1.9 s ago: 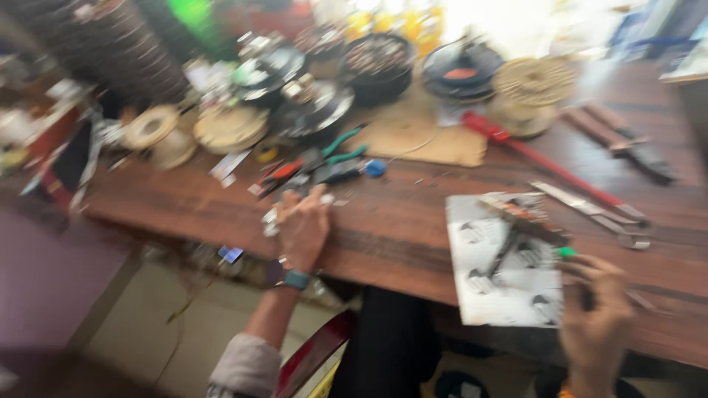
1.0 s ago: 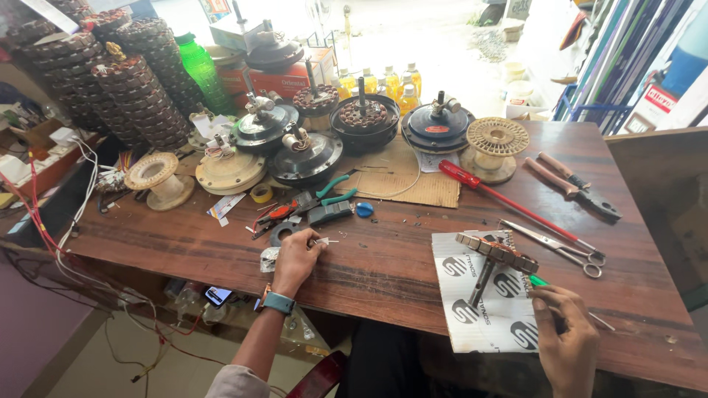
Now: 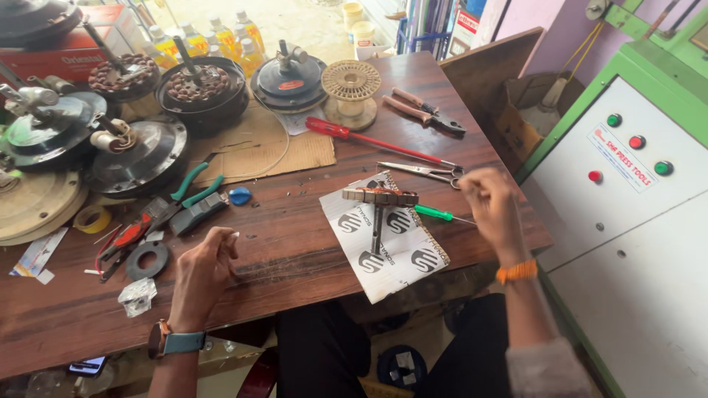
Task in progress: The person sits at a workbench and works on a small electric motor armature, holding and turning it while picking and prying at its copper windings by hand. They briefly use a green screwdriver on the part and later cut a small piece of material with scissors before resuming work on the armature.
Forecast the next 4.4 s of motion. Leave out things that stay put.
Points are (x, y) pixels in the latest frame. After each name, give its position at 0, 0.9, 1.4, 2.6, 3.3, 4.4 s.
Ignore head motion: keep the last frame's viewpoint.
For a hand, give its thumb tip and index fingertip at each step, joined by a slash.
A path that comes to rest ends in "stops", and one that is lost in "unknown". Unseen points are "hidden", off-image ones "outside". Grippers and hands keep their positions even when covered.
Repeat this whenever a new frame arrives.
steel scissors: (426, 171) (458, 182) (518, 211) (481, 325) (456, 354) (471, 361)
small white piece of insulation paper: (234, 235) (232, 251) (231, 260) (479, 305) (448, 311) (460, 321)
left hand: (235, 237)/(233, 235) (225, 267)/(227, 258) (238, 253)/(229, 254) (465, 300)/(470, 296) (445, 299)/(441, 305) (457, 309)/(455, 317)
right hand: (460, 181)/(461, 181) (480, 199)/(477, 184) (527, 250)/(533, 222) (465, 358)/(456, 343) outside/(431, 383) outside/(443, 388)

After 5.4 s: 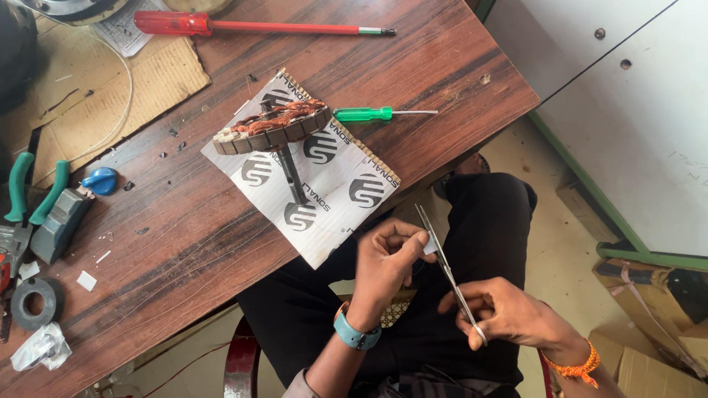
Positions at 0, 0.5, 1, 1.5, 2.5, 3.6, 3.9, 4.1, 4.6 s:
steel scissors: (449, 274) (446, 269) (497, 234) (520, 257) (474, 281) (471, 315) (469, 318) (467, 315) (464, 307)
small white piece of insulation paper: (429, 244) (420, 242) (438, 272) (455, 289) hidden (449, 278) (445, 279) (440, 280) (436, 273)
left hand: (424, 233)/(424, 239) (413, 232)/(416, 236) (438, 279)/(427, 238) (453, 286)/(446, 283) (460, 281)/(458, 273) (443, 274)/(443, 269) (440, 274)/(441, 271) (436, 273)/(437, 272) (428, 266)/(431, 271)
right hand: (463, 346)/(444, 314) (463, 331)/(452, 317) (456, 279)/(451, 250) (460, 281)/(460, 264) (442, 267)/(446, 236) outside/(451, 342) outside/(449, 342) outside/(458, 352) (489, 385)/(475, 356)

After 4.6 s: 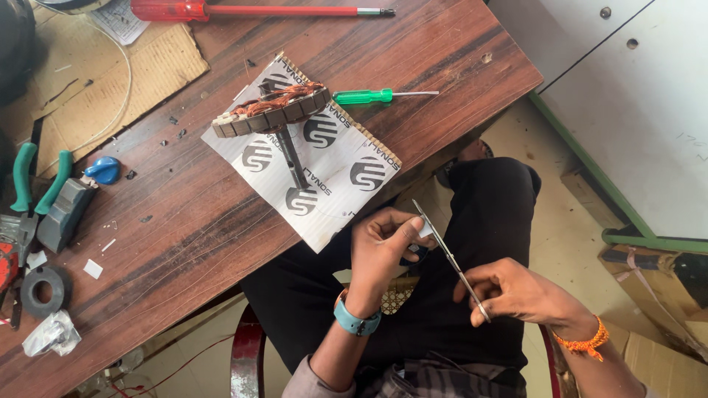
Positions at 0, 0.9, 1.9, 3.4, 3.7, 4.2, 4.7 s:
steel scissors: (451, 260) (445, 253) (456, 254) (433, 56) stops
small white piece of insulation paper: (425, 227) (419, 225) (417, 230) (361, 220) (364, 228) stops
left hand: (418, 220)/(421, 225) (410, 224)/(417, 221) (408, 224)/(415, 223) (359, 225)/(359, 222) (364, 232)/(361, 234) (358, 236)/(351, 241) (368, 233)/(361, 232)
right hand: (472, 323)/(462, 304) (451, 322)/(430, 279) (468, 314)/(463, 300) (367, 224)/(365, 216) (367, 236)/(368, 230) (366, 236)/(365, 227) (358, 233)/(352, 218)

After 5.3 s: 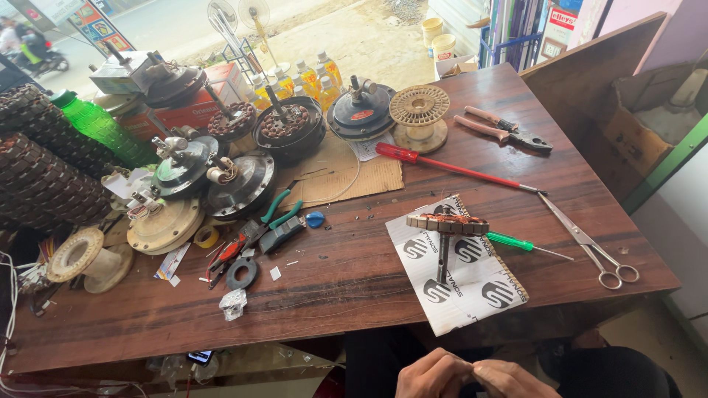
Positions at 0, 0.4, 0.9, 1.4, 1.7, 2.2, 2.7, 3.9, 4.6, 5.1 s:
copper-wound motor armature with shaft: (447, 224) (447, 224) (447, 224) (447, 224) (447, 224) (447, 224) (447, 224) (458, 225) (446, 210) (446, 218)
small white piece of insulation paper: (478, 375) (471, 381) (463, 388) (466, 383) outside outside (565, 353) (474, 233) (453, 217) (456, 226)
left hand: (463, 368)/(466, 369) (459, 392)/(454, 392) (456, 383)/(449, 386) (458, 382)/(453, 379) outside outside (470, 265)/(495, 228) (465, 231)/(462, 198) (450, 207)/(440, 177) (442, 220)/(443, 203)
right hand: (476, 376)/(476, 362) outside/(466, 395) (469, 391)/(464, 377) (467, 387)/(466, 372) outside outside (572, 352)/(559, 342) (477, 231)/(482, 230) (456, 213)/(461, 213) (458, 223)/(463, 223)

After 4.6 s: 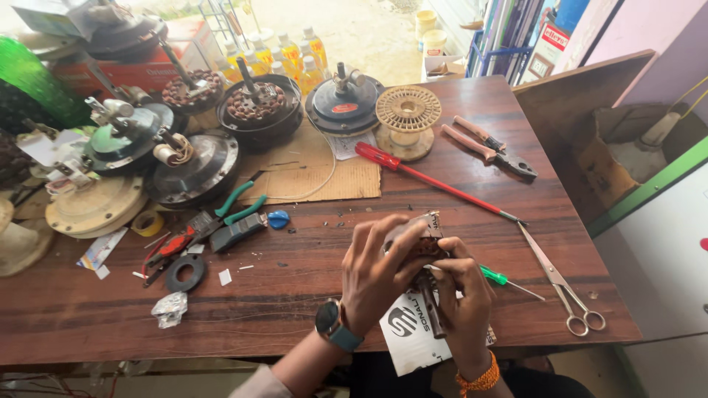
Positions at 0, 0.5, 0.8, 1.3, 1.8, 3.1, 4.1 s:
copper-wound motor armature with shaft: (420, 245) (421, 254) (426, 259) (418, 269) (439, 274) (437, 287) (444, 290)
small white piece of insulation paper: (429, 268) (432, 280) (433, 286) (432, 294) (475, 272) (458, 291) (468, 294)
left hand: (428, 257)/(422, 222) (416, 268)/(421, 252) (418, 272)/(427, 259) (411, 271)/(404, 234) (450, 282)/(445, 255) (441, 301)/(439, 270) (443, 304)/(436, 274)
right hand: (434, 263)/(439, 264) (435, 276)/(440, 277) (437, 284)/(442, 285) (434, 292)/(438, 291) (477, 276)/(480, 274) (459, 295)/(469, 287) (474, 296)/(482, 295)

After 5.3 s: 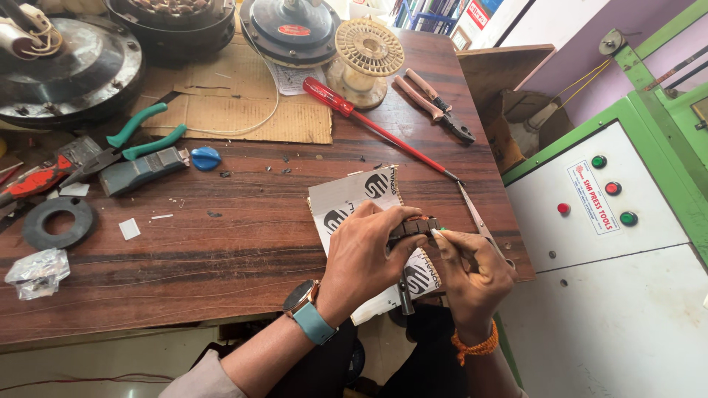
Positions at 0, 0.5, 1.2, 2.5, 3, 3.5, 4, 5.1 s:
copper-wound motor armature with shaft: (412, 230) (415, 234) (427, 246) (419, 212) (419, 215) (423, 222) (427, 224) (375, 215)
small white piece of insulation paper: (435, 232) (436, 236) (441, 248) (439, 213) (439, 218) (440, 224) hidden (474, 253)
left hand: (421, 242)/(418, 214) (424, 245)/(422, 219) (439, 257)/(434, 228) (429, 228)/(423, 199) (432, 233)/(426, 203) (435, 239)/(427, 211) (433, 236)/(424, 218) (360, 227)/(372, 198)
right hand: (440, 235)/(447, 231) (440, 241)/(449, 236) (443, 261)/(450, 250) (447, 224)/(441, 209) (446, 224)/(447, 214) (448, 233)/(447, 221) (443, 231)/(447, 231) (475, 254)/(473, 237)

